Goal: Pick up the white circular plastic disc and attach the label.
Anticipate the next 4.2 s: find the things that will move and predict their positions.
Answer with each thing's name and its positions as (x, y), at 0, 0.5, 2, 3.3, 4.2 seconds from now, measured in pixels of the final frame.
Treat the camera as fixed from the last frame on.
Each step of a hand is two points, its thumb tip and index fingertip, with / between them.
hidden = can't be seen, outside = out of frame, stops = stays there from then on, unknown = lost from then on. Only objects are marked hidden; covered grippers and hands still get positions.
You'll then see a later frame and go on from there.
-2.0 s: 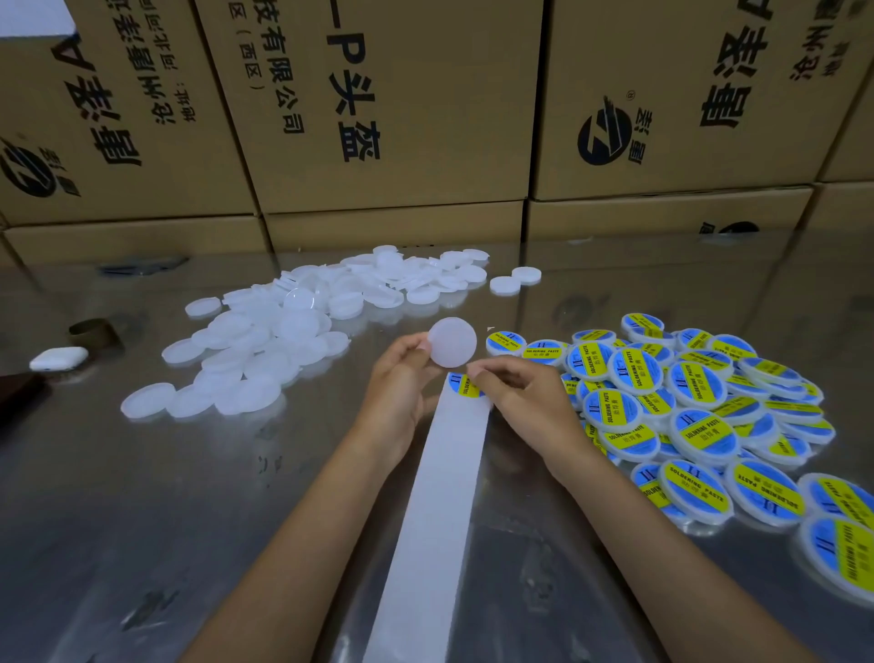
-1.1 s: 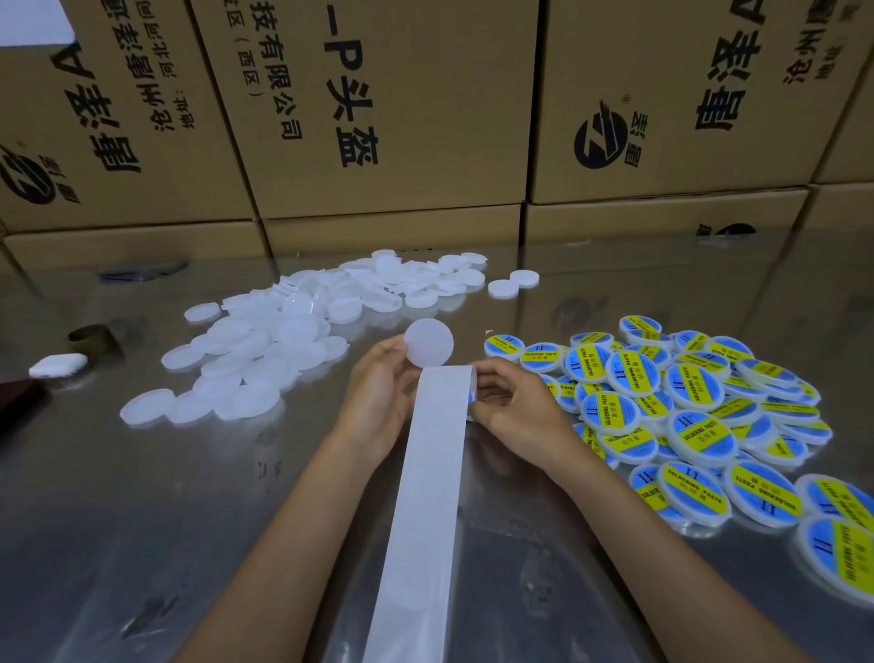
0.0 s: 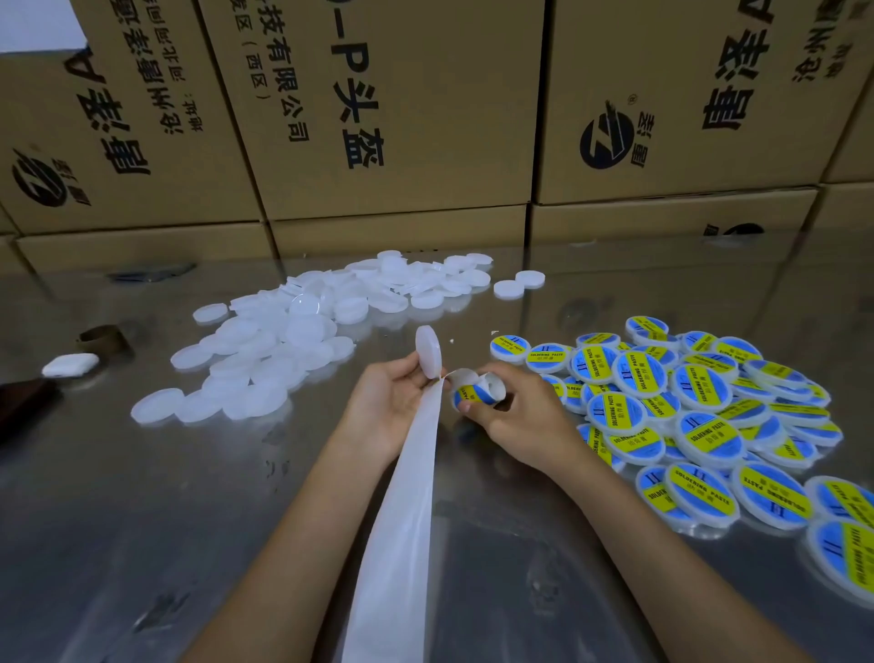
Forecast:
white label backing strip: (404, 499) (399, 500) (394, 505) (488, 506) (494, 513)
white plastic disc: (429, 351) (452, 366) (448, 368) (464, 350) (465, 359)
left hand: (426, 357)/(444, 366) (442, 369)/(460, 364) (440, 364)/(462, 358) (438, 350)/(457, 346) (442, 360)/(462, 355)
right hand: (460, 401)/(468, 389) (489, 394)/(493, 364) (481, 400)/(464, 378) (482, 382)/(487, 367) (494, 399)/(486, 383)

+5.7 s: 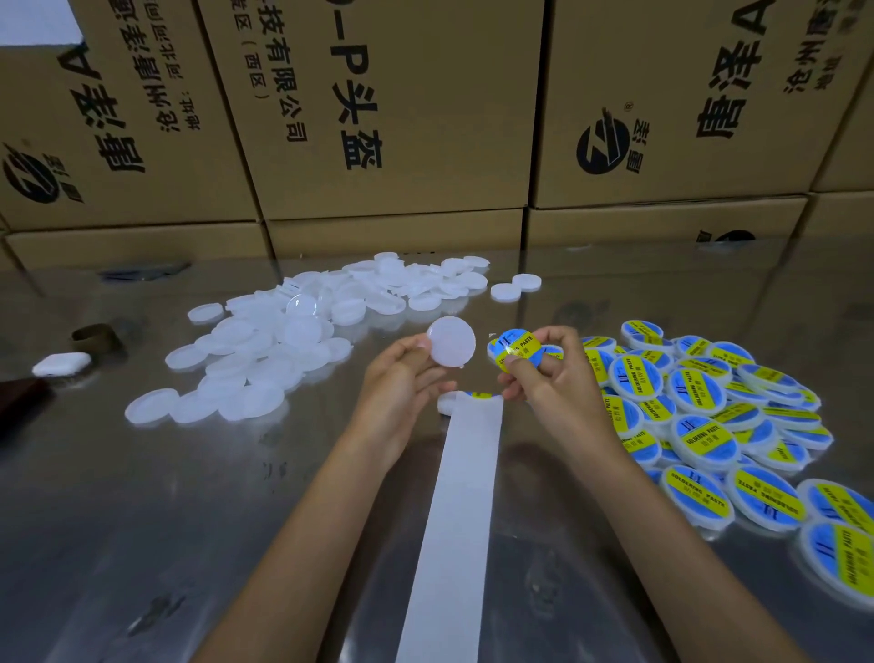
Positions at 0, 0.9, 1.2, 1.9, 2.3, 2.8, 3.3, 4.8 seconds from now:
white plastic disc: (451, 342) (500, 352) (494, 351) (500, 367) (486, 364) (493, 377) (482, 368) hidden
round blue and yellow label: (515, 350) (506, 353) (497, 351) (500, 367) (486, 364) (493, 377) (482, 368) hidden
left hand: (427, 345)/(437, 342) (475, 353)/(488, 350) (470, 350)/(479, 347) (492, 362)/(495, 336) (474, 345)/(464, 349) (504, 385)/(490, 351) (468, 344)/(466, 350) (330, 372)/(324, 346)
right hand: (509, 358)/(528, 343) (497, 358)/(515, 341) (490, 359)/(520, 319) (518, 339)/(537, 387) (467, 373)/(488, 370) (512, 345)/(501, 375) (480, 363)/(480, 342) (491, 381)/(487, 395)

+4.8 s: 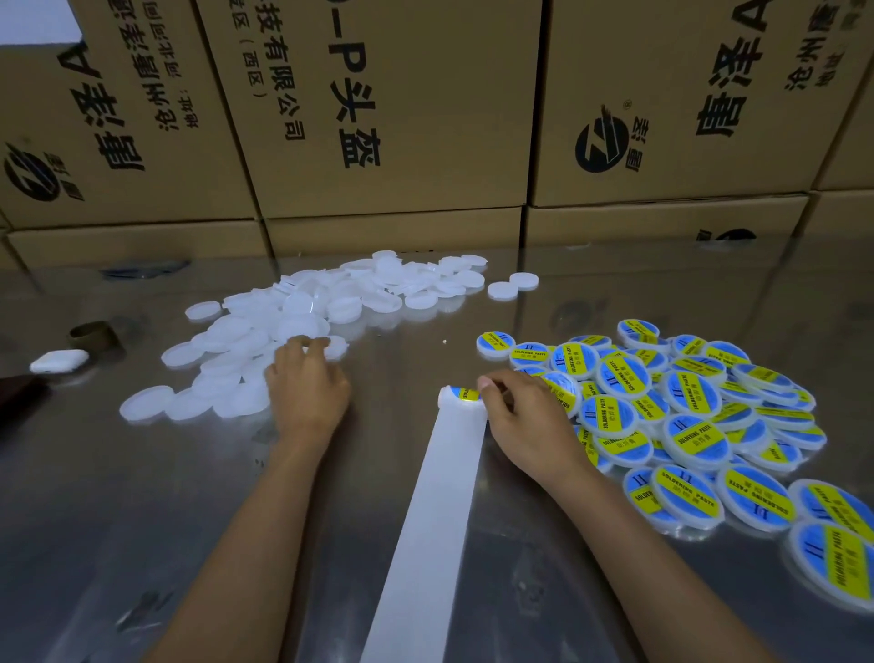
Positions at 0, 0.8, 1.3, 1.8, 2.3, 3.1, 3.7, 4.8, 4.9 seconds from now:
white label backing strip: (436, 513) (439, 512) (466, 512) (466, 515) (462, 513) (462, 527) stops
white plastic disc: hidden (364, 343) (434, 347) (438, 352) (433, 341) (441, 352) (465, 351) (479, 349) (482, 348)
round blue and yellow label: (466, 394) (462, 400) (465, 407) (467, 409) (464, 407) (472, 375) (488, 357) (483, 349) (482, 348)
left hand: (324, 370)/(319, 344) (357, 345)/(352, 341) (428, 350)/(437, 355) (434, 353)/(440, 360) (429, 342)/(438, 342) (436, 357)/(442, 357) (462, 359)/(466, 320) (459, 352)/(478, 321) (460, 351)/(479, 320)
right hand: (484, 380)/(479, 394) (476, 395)/(479, 408) (469, 409)/(471, 396) (464, 407)/(472, 401) (453, 398)/(471, 391) (486, 370)/(483, 370) (482, 360)/(506, 341) (473, 359)/(508, 333) (465, 362)/(495, 339)

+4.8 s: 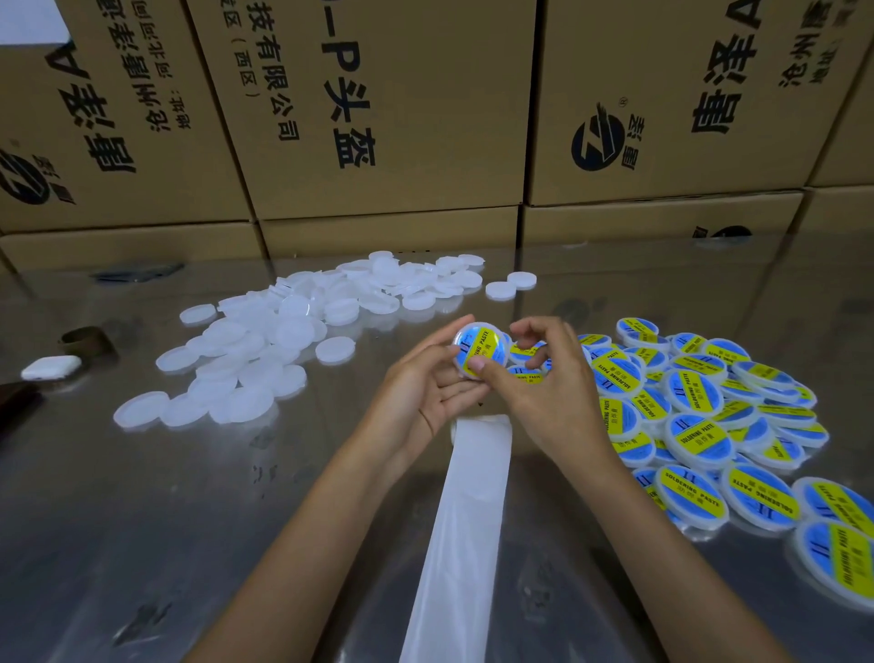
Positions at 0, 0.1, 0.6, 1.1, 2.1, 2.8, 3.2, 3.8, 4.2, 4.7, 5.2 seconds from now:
white plastic disc: (479, 350) (482, 349) (486, 361) (480, 358) (480, 367) (463, 371) (475, 362) hidden hidden hidden hidden
round blue and yellow label: (483, 350) (482, 349) (486, 361) (480, 358) (480, 367) (463, 371) (475, 362) hidden hidden hidden hidden
left hand: (459, 354)/(478, 322) (460, 352)/(479, 321) (488, 367)/(485, 329) (468, 339)/(479, 323) (484, 381)/(484, 336) (452, 349)/(463, 346) (462, 372)/(473, 333) (387, 377)/(406, 357) (345, 357)/(327, 343) (346, 347)/(333, 328) (387, 365)/(380, 333)
right hand: (474, 360)/(508, 334) (465, 364)/(495, 340) (512, 337)/(507, 364) (489, 348)/(486, 345) (500, 352)/(488, 340) (443, 390)/(457, 339) (464, 379)/(476, 331) (580, 363)/(588, 340) (502, 377)/(475, 367) (501, 392)/(488, 403) (484, 403)/(484, 413)

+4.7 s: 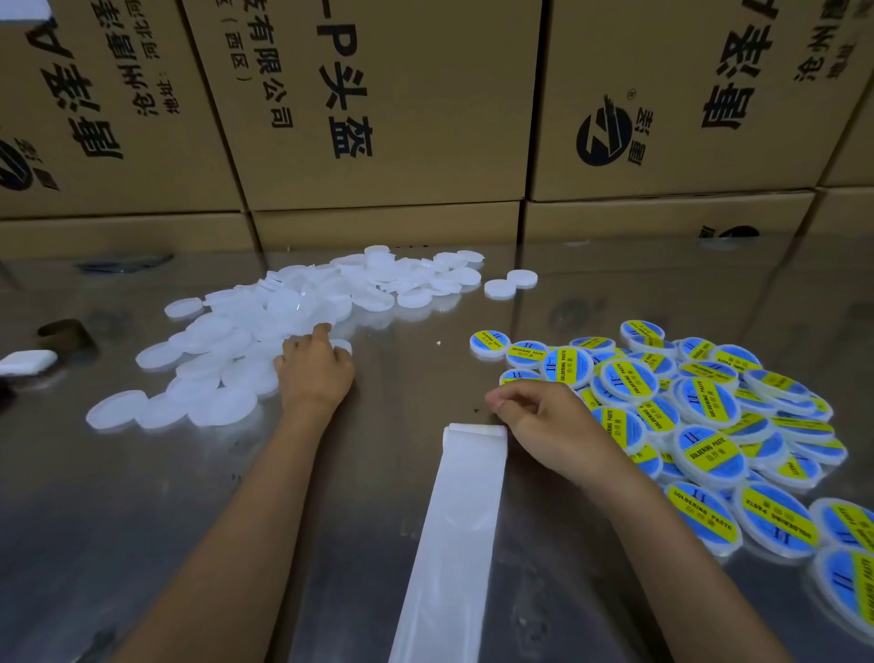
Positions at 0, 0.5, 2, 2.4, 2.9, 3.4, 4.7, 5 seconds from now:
white label backing strip: (459, 536) (457, 538) (449, 523) (434, 526) (444, 527) (482, 535) (485, 540) (519, 541)
white plastic disc: hidden (368, 369) (423, 372) (419, 375) (424, 372) (431, 389) (383, 357) (397, 383)
left hand: (335, 347)/(323, 326) (378, 367)/(370, 333) (462, 373)/(456, 368) (465, 365)/(459, 379) (460, 366)/(464, 369) (484, 382)/(455, 388) (408, 362)/(414, 369) (439, 399)/(425, 398)
right hand: (497, 399)/(484, 410) (479, 411)/(479, 422) (480, 390)/(478, 368) (475, 393)/(470, 390) (498, 370)/(493, 388) (530, 351)/(515, 360) (504, 415)/(497, 421) (495, 438)/(509, 457)

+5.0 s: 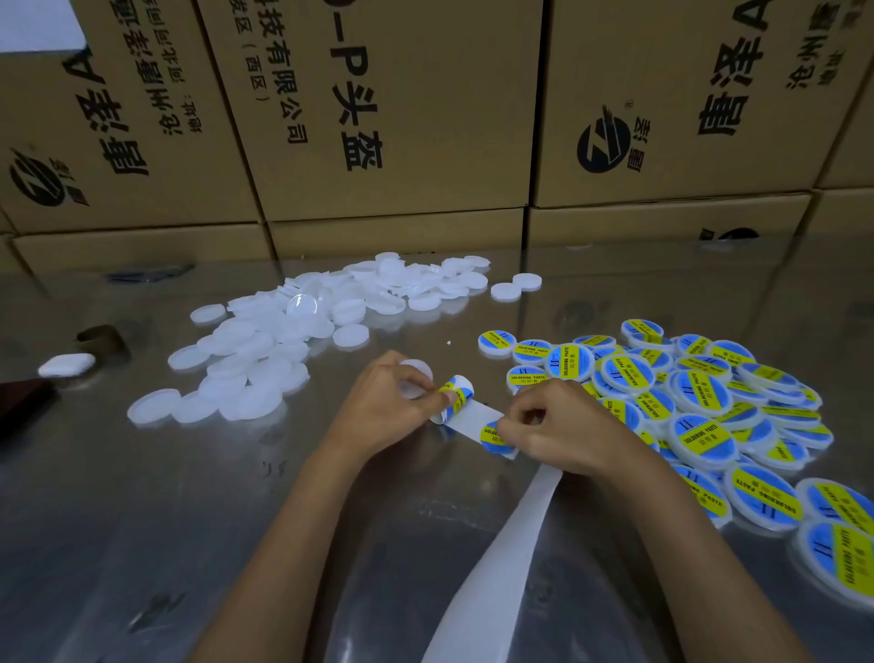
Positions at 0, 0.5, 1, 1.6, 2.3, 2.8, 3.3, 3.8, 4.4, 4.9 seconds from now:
white label backing strip: (527, 519) (552, 515) (574, 516) (561, 501) (552, 505) (552, 508) (413, 508) stops
white plastic disc: (412, 379) (420, 380) (439, 391) (429, 366) (443, 376) (439, 394) (408, 377) (468, 347) (491, 354) (493, 351)
round blue and yellow label: (455, 399) (458, 387) (476, 381) (485, 373) (473, 398) (465, 398) (508, 356) (502, 348) (500, 352) (494, 351)
left hand: (451, 393)/(438, 392) (442, 378)/(432, 403) (454, 359)/(463, 399) (452, 350)/(462, 378) (464, 374)/(468, 381) (455, 368)/(464, 386) (408, 359)/(421, 356) (446, 350)/(464, 315) (473, 356)/(490, 319) (469, 352)/(490, 319)
right hand: (503, 426)/(517, 443) (498, 398)/(494, 402) (463, 392)/(485, 389) (491, 385)/(474, 386) (476, 383)/(474, 362) (475, 384)/(467, 377) (506, 354)/(516, 342) (489, 352)/(508, 330) (484, 356)/(503, 333) (474, 355)/(507, 335)

